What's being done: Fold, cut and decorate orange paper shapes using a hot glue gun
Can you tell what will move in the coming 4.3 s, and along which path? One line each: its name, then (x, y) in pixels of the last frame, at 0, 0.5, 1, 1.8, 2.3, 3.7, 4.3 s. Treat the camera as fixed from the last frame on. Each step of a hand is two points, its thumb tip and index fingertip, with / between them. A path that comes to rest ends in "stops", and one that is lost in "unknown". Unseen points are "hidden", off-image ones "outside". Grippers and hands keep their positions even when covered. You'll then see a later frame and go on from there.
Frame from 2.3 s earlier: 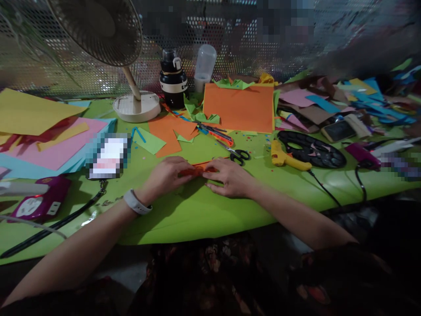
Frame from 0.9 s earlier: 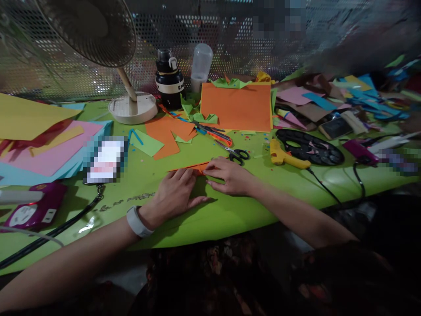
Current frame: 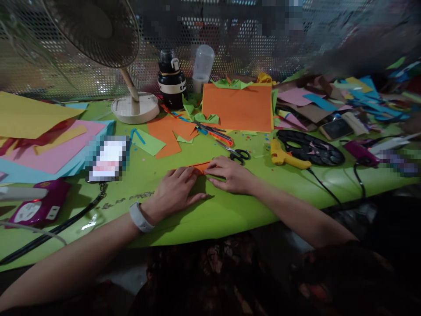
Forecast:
right hand: (209, 179)/(203, 175) (209, 179)/(203, 174) (209, 178)/(202, 174) (209, 179)/(201, 175) (209, 180)/(202, 175) (209, 178)/(203, 172) (203, 175)/(212, 177)

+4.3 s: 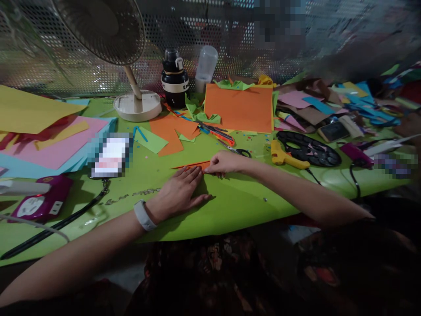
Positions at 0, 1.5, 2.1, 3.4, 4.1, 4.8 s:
left hand: (211, 199)/(204, 173) (209, 175)/(196, 183) (208, 177)/(196, 184) (196, 154)/(192, 156) (201, 169)/(200, 165) (202, 161)/(199, 160)
right hand: (205, 173)/(215, 175) (205, 176)/(212, 174) (207, 174)/(212, 174) (209, 168)/(212, 167) (208, 155)/(216, 157) (203, 159)/(205, 155)

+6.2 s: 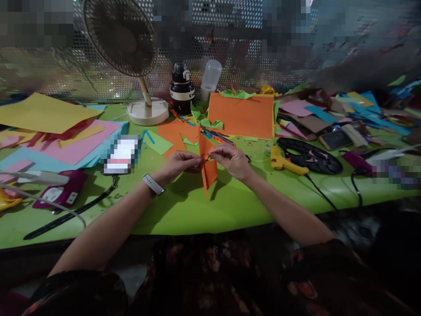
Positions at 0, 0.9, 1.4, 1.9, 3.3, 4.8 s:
folded orange paper: (206, 162) (208, 165) (207, 164) (206, 163) (202, 172) (202, 160)
left hand: (204, 161)/(203, 162) (209, 168)/(208, 169) (211, 164)/(208, 165) (210, 162)/(204, 166) (206, 175)/(200, 175) (203, 162)/(204, 159)
right hand: (209, 156)/(208, 156) (208, 157)/(209, 156) (208, 157)/(208, 140) (209, 155)/(207, 139) (206, 170)/(213, 175) (208, 159)/(214, 156)

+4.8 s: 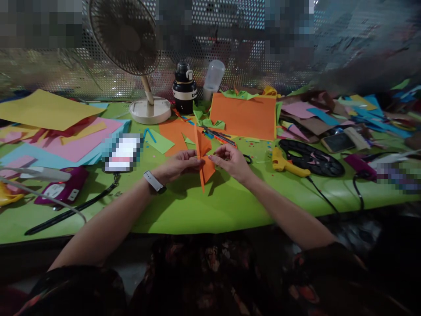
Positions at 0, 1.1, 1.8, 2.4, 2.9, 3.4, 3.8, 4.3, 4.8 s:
left hand: (205, 162)/(206, 159) (205, 160)/(197, 164) (203, 162)/(200, 163) (201, 162)/(200, 163) (209, 163)/(199, 168) (209, 162)/(198, 165) (208, 164)/(195, 165) (207, 163)/(195, 165) (209, 166)/(197, 169)
right hand: (209, 158)/(216, 156) (209, 163)/(205, 160) (210, 168)/(205, 167) (210, 170)/(205, 169) (210, 172)/(205, 171) (205, 166)/(212, 172) stops

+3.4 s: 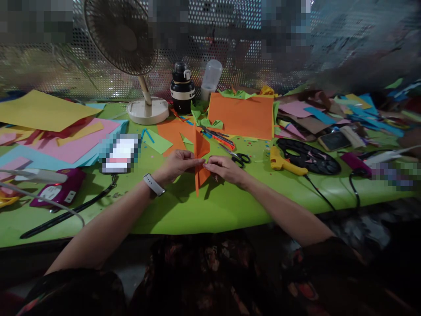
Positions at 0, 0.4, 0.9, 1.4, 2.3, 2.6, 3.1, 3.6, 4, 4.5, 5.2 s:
folded orange paper: (200, 163) (199, 163) (199, 161) (199, 163) (201, 165) (201, 165) (199, 167) (199, 171) (197, 164) (201, 184) (200, 156)
right hand: (204, 165)/(211, 172) (204, 166)/(211, 172) (203, 166)/(209, 171) (204, 165)/(209, 171) (205, 168)/(208, 172) (206, 168)/(208, 172) (211, 172)/(209, 173) (207, 164)/(208, 171) (214, 154)/(212, 163) (214, 185)/(217, 184) (203, 167)/(206, 168)

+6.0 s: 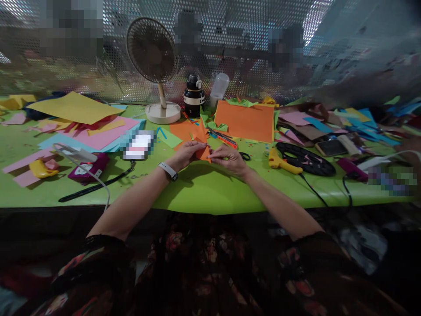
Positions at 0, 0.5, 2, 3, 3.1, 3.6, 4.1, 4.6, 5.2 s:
left hand: (206, 145)/(207, 147) (210, 143)/(209, 147) (213, 147)/(211, 150) (214, 148)/(213, 149) (214, 148)/(213, 149) (214, 148)/(213, 149) (212, 146)/(211, 148) stops
right hand: (210, 160)/(209, 159) (211, 151)/(214, 154) (214, 147)/(219, 150) (212, 149)/(218, 152) (212, 149)/(218, 152) (211, 149)/(218, 152) (210, 151)/(215, 154) (210, 150)/(214, 152) (210, 151)/(212, 156)

